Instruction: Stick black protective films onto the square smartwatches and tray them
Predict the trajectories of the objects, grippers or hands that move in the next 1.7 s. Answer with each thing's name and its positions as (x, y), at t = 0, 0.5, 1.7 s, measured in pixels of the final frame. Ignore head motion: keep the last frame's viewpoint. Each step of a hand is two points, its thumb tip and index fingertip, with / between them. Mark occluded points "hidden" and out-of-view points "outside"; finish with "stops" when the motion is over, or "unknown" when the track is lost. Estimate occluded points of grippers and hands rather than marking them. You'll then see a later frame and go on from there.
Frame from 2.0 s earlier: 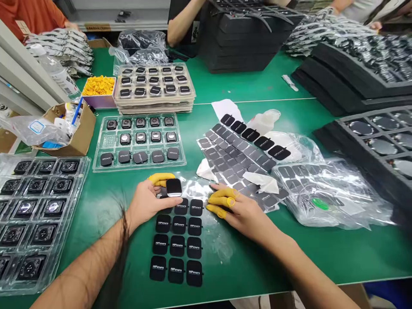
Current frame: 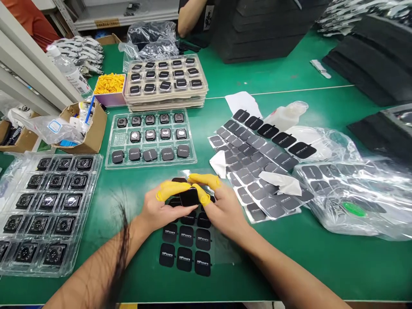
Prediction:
square black smartwatch: (189, 197) (188, 196) (196, 203)
left hand: (193, 206)/(186, 188) (192, 204)/(190, 188) (201, 215)/(196, 191)
right hand: (199, 188)/(192, 177) (195, 189)/(193, 186) (218, 170)/(217, 172)

